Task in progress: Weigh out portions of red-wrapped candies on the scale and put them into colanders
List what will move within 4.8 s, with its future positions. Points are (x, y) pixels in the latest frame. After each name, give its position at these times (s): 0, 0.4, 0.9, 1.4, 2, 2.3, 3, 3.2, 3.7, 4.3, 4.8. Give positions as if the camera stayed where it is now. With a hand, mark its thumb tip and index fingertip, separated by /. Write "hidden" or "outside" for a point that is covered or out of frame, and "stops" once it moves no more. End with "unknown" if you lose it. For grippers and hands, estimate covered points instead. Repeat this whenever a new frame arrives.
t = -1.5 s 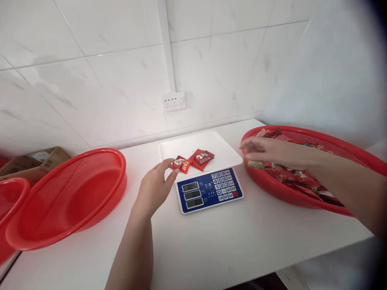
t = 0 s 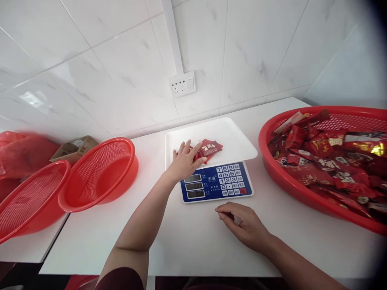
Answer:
left hand: (205, 158)/(200, 143) (210, 153)/(203, 138) (215, 216)/(220, 213) (210, 213)/(213, 211) (211, 213)/(213, 212) (210, 213)/(213, 212) (209, 215)/(214, 214) (211, 220)/(216, 218) (214, 225)/(217, 221) (212, 221)/(217, 218) (212, 217)/(216, 216)
right hand: (222, 213)/(216, 214) (223, 213)/(216, 215) (333, 181)/(313, 161) (373, 169)/(339, 157) (349, 144)/(322, 143) (336, 159)/(311, 152) (214, 155)/(212, 142) (224, 166)/(221, 154) (212, 206)/(216, 218) (214, 205)/(216, 215) (307, 176)/(293, 167)

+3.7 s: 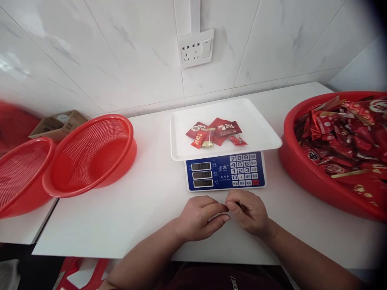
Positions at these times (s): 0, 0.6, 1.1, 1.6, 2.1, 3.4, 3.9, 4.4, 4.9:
red plastic colander: (91, 155) (91, 155) (91, 155) (91, 155) (91, 155) (91, 155) (110, 152) (102, 155) (102, 155)
small red candy with gold lettering: hidden hidden hidden (383, 143) (293, 135) (223, 144) stops
slim red candy: hidden hidden hidden hidden (301, 152) (245, 224) stops
left hand: (228, 218)/(229, 214) (224, 213)/(229, 211) (224, 210)/(229, 208) (223, 210)/(227, 208) (223, 211)/(229, 210) (130, 161)/(119, 152) (146, 168)/(138, 161) (214, 148)/(203, 123) (221, 140)/(212, 125)
right hand: (228, 199)/(230, 212) (231, 199)/(231, 208) (343, 171)/(322, 159) (357, 148)/(353, 148) (277, 131)/(276, 139) (229, 210)/(225, 213) (226, 211)/(221, 211) (227, 207)/(222, 207) (227, 210)/(223, 208)

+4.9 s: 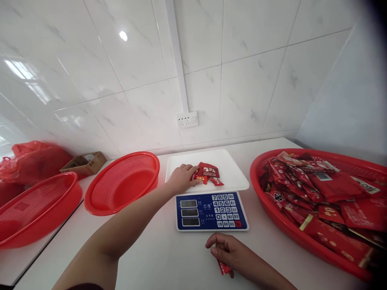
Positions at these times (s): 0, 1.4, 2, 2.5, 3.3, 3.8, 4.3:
square red candy packet with white lettering: (209, 171) (213, 171) (203, 165) (146, 170) (131, 185) stops
small red candy with gold lettering: (200, 179) (212, 179) hidden hidden hidden hidden hidden
left hand: (203, 180)/(199, 169) (222, 184)/(218, 169) (205, 168)/(207, 164) (151, 168)/(149, 166) (187, 194)/(191, 190) (189, 198)/(193, 196) (190, 200)/(195, 200)
right hand: (207, 248)/(207, 250) (207, 247)/(207, 248) (207, 250)/(207, 249) (208, 253)/(204, 249) (296, 191)/(303, 167) (294, 173)/(304, 161) (302, 168)/(304, 165)

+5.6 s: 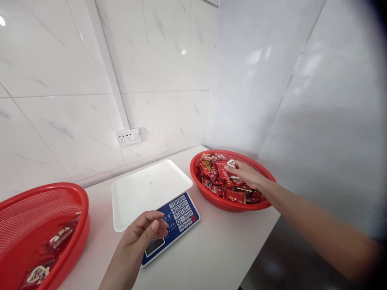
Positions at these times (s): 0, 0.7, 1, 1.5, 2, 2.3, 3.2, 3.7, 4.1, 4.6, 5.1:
red candy with white oval label: (232, 164) (167, 183) (159, 196) stops
pinkish red candy packet: hidden (169, 173) (159, 183) stops
red packet with yellow characters: hidden hidden hidden hidden (210, 167) (181, 224) (139, 196) stops
large flat red packet: hidden hidden hidden hidden (236, 184) (216, 246) (216, 254) (246, 187) hidden hidden hidden
left hand: (156, 219)/(161, 218) (155, 220)/(159, 217) (152, 218)/(157, 215) (155, 220)/(161, 217) (162, 220)/(166, 214) (173, 231)/(174, 215) (114, 207)/(110, 195) (125, 204)/(119, 194) (133, 207)/(128, 196) (136, 207)/(133, 200) (136, 209)/(134, 202)
right hand: (223, 167)/(223, 165) (171, 173)/(169, 160) (217, 172)/(213, 158) (229, 170)/(224, 166) (218, 166)/(213, 166) (187, 215)/(178, 215) (190, 224)/(186, 227) (233, 167)/(230, 166) (214, 188)/(206, 184) (211, 183)/(203, 182) (229, 194)/(229, 200)

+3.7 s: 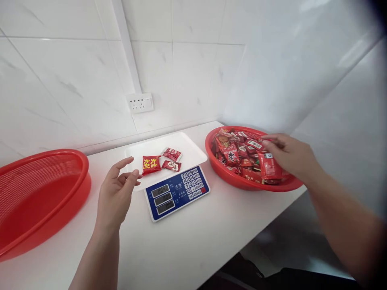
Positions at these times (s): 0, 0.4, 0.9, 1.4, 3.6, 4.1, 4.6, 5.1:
left hand: (140, 169)/(132, 159) (147, 172)/(141, 162) (150, 173)/(146, 166) (150, 175)/(147, 168) (159, 176)/(156, 173) (162, 178)/(159, 174) (162, 176)/(159, 174) (161, 180)/(159, 175)
right hand: (260, 143)/(256, 142) (229, 164)/(220, 160) (228, 159)/(218, 157) (246, 172)/(244, 177) unknown

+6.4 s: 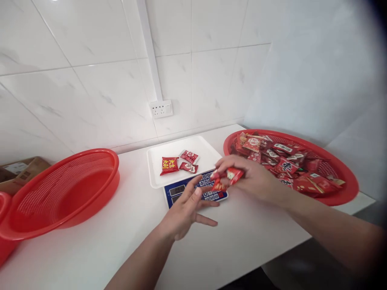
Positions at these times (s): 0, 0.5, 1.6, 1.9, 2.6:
orange-red and dark red candy pair: (219, 184) (188, 196) (146, 178) (154, 179) (196, 212)
small red candy with white patch: (233, 174) (206, 175) (191, 161) (181, 161) (181, 161)
left hand: (199, 184)/(203, 175) (186, 176)/(199, 183) (139, 162)/(151, 159) (150, 162)/(159, 159) (201, 226)/(207, 197)
right hand: (221, 178)/(219, 173) (195, 184)/(190, 178) (185, 171)/(187, 161) (190, 172)/(187, 167) (194, 213)/(186, 209)

